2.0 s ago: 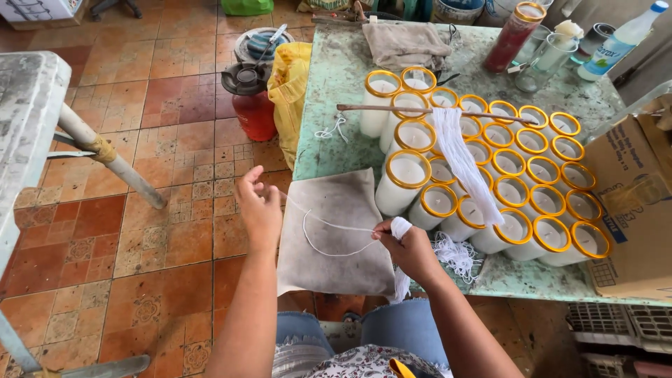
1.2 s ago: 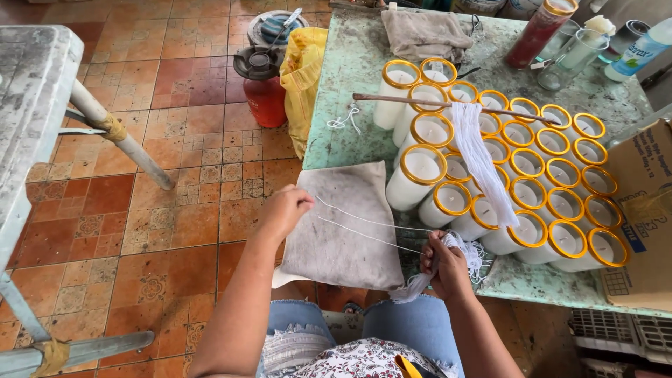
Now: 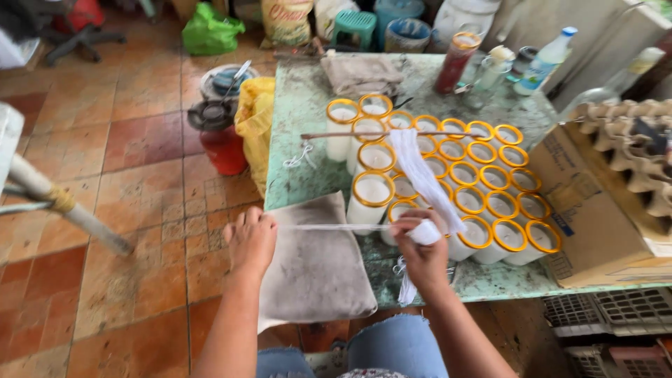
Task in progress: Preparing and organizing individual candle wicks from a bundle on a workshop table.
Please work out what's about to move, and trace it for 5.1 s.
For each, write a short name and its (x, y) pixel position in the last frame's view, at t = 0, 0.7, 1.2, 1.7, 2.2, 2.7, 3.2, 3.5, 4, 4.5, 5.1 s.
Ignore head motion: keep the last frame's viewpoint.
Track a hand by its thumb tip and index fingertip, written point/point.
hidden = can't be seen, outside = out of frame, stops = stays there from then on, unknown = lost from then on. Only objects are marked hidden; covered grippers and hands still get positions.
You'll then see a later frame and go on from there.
bundle of white wicks: (420, 239) (376, 249) (354, 269) (375, 248) (377, 257) (370, 259) (352, 283) (426, 256) (471, 277) (441, 269) (359, 280)
single white wick: (331, 227) (342, 242) (339, 251) (344, 249) (345, 248) (353, 248) (344, 263) (401, 248) hidden hidden hidden
single white wick: hidden hidden hidden hidden hidden hidden hidden hidden hidden (360, 235) (328, 239)
left hand: (275, 230)/(271, 231) (342, 245)/(342, 246) (335, 250)/(336, 250) (339, 255)/(337, 250) (342, 252)/(341, 254) (342, 253)/(343, 255) (343, 252)/(348, 249) (375, 261)/(381, 252) (398, 275)/(393, 271) (303, 206)/(300, 210) (340, 236)/(335, 232)
right hand: (393, 228)/(393, 225) (348, 244)/(347, 241) (338, 252)/(341, 254) (351, 245)/(349, 245) (345, 255)/(345, 248) (367, 242)/(365, 248) (336, 304)/(344, 298) (444, 229)/(427, 210) (437, 278)/(441, 255) (426, 269)/(427, 257) (339, 255)/(335, 241)

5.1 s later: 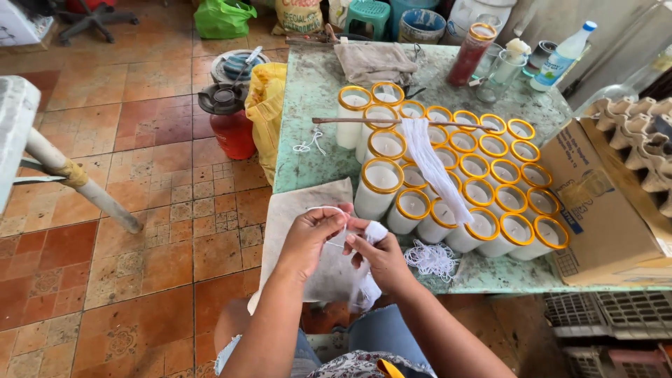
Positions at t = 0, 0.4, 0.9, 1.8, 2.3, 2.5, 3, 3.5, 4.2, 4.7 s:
bundle of white wicks: (366, 262) (358, 268) (366, 264) (369, 265) (369, 267) (370, 267) (467, 250) (441, 266) (401, 251) (392, 252)
single white wick: (338, 220) (336, 225) (349, 231) (354, 226) (356, 226) (358, 227) (356, 232) (355, 243) (353, 258) (361, 253)
single white wick: hidden hidden hidden hidden hidden hidden (269, 205) (265, 190) (324, 195) (324, 195)
left hand: (350, 218)/(346, 214) (345, 228)/(339, 214) (334, 221)/(342, 224) (342, 231)/(343, 236) (346, 234)/(346, 238) (344, 233)/(345, 237) (187, 212)/(182, 210) (336, 172)/(337, 172) (339, 244)/(339, 248) (352, 245)/(350, 255)
right hand: (348, 237)/(344, 224) (341, 240)/(338, 242) (352, 235)/(348, 226) (354, 234)/(361, 216) (353, 236)/(363, 216) (354, 238)/(363, 217) (500, 219)/(497, 218) (409, 245)/(404, 239) (384, 255)/(379, 240) (381, 251)/(373, 238)

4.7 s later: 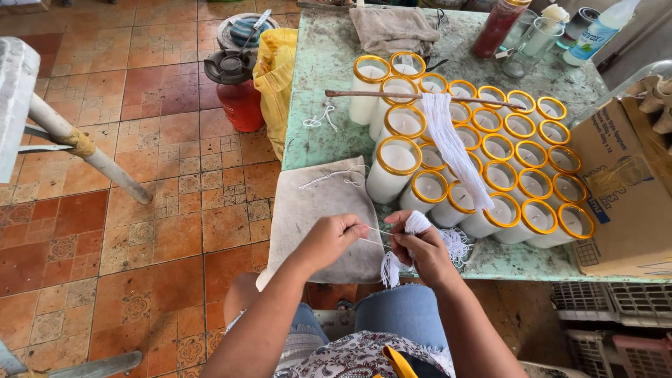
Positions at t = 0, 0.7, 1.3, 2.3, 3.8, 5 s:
bundle of white wicks: (407, 237) (424, 247) (428, 244) (427, 199) (369, 211) (402, 213)
single white wick: (375, 236) (356, 235) (359, 231) (354, 224) (342, 189) (373, 188)
left hand: (365, 228)/(363, 238) (308, 220)/(309, 218) (299, 220)/(298, 220) (320, 198)/(321, 200) (341, 198)/(340, 194) (352, 196)/(352, 188)
right hand: (396, 235)/(388, 222) (418, 234)/(417, 232) (427, 230)/(420, 216) (389, 199)/(387, 193) (352, 193)/(349, 194) (410, 188)/(402, 185)

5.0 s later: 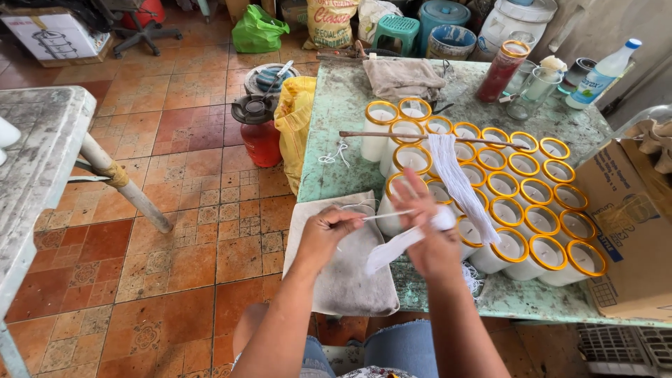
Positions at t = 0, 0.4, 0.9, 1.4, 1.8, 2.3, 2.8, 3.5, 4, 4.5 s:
bundle of white wicks: (410, 237) (390, 245) (373, 264) (375, 264) (404, 252) (406, 254) (409, 251) (432, 244) (387, 235) (366, 271)
single white wick: (353, 205) (334, 211) (293, 203) (351, 236) (361, 226) (358, 238) (358, 234) (362, 224) (359, 221) (374, 247)
left hand: (364, 223)/(363, 215) (364, 226)/(360, 220) (292, 166)/(296, 166) (353, 229)/(353, 225) (331, 233)/(334, 240) (310, 242)/(311, 240) (312, 243)/(313, 242) (303, 241)/(301, 241) (364, 221)/(364, 208) (375, 247)/(372, 239)
right hand: (417, 215)/(409, 212) (372, 237)/(368, 231) (354, 246)/(357, 243) (351, 244)/(351, 247) (410, 215)/(403, 213) (413, 215)/(405, 213) (412, 216)/(404, 212) (433, 210)/(437, 212) (360, 225)/(363, 223) (362, 233)/(354, 238)

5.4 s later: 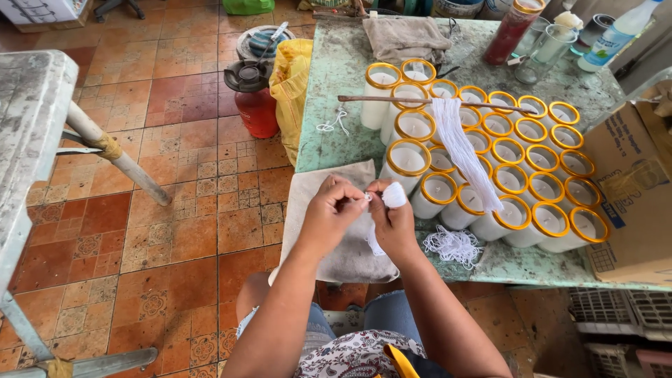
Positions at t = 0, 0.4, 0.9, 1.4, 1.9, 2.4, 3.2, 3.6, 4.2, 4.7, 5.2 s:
bundle of white wicks: (388, 206) (383, 215) (379, 218) (512, 221) (447, 253) (433, 242) (388, 243) (429, 236) (434, 238) (430, 237) (448, 230)
single white wick: hidden hidden hidden hidden (411, 214) (334, 218) (355, 216) (365, 215) (368, 222) (363, 221) (374, 202)
left hand: (364, 201)/(361, 198) (363, 196)/(361, 197) (365, 194)/(365, 192) (412, 215)/(413, 214) (396, 195)/(395, 194) (297, 153)/(292, 160) (391, 219)/(398, 199) (325, 216)/(317, 226) (309, 225)/(314, 225) (312, 221)/(311, 219) (311, 212)/(309, 212)
right hand: (372, 191)/(368, 191) (366, 195)/(365, 193) (393, 189)/(386, 202) (582, 192)/(622, 163) (428, 243)/(424, 226) (405, 223)/(402, 209) (372, 228)/(369, 237) (419, 206)/(413, 211) (431, 209)/(424, 210) (423, 208)/(417, 212) (449, 199)/(449, 200)

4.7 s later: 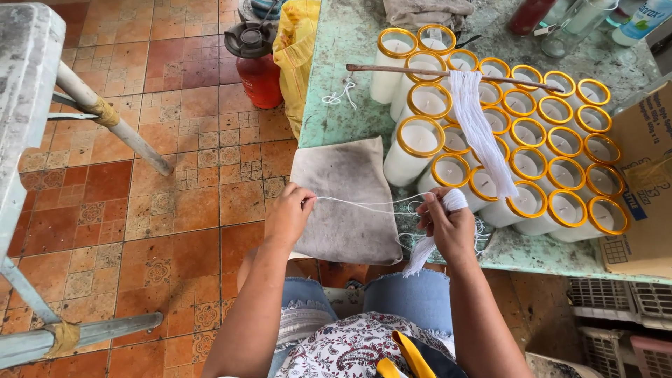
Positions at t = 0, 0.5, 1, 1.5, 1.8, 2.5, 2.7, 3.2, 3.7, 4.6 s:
bundle of white wicks: (438, 226) (459, 220) (400, 203) (381, 227) (383, 226) (412, 210) (404, 212) (492, 224) (456, 236) (430, 208)
single white wick: (368, 205) (380, 186) (367, 195) (365, 208) (373, 199) (382, 194) (395, 195) (436, 207) hidden hidden
single white wick: hidden hidden hidden hidden hidden hidden hidden hidden (421, 213) (349, 190)
left hand: (314, 202)/(313, 200) (314, 192)/(311, 192) (382, 198)/(386, 183) (380, 214)/(380, 215) (367, 200)/(368, 202) (382, 198)/(379, 197) (382, 198)/(381, 195) (415, 205)/(414, 201) (414, 204)/(409, 208) (340, 167)/(339, 169)
right hand: (432, 194)/(426, 198) (462, 188)/(462, 188) (376, 197)/(369, 197) (371, 208)/(369, 212) (369, 206)/(370, 206) (385, 197)/(387, 199) (413, 185)/(406, 195) (536, 203)/(537, 189) (436, 249)/(441, 237) (398, 212)/(390, 200)

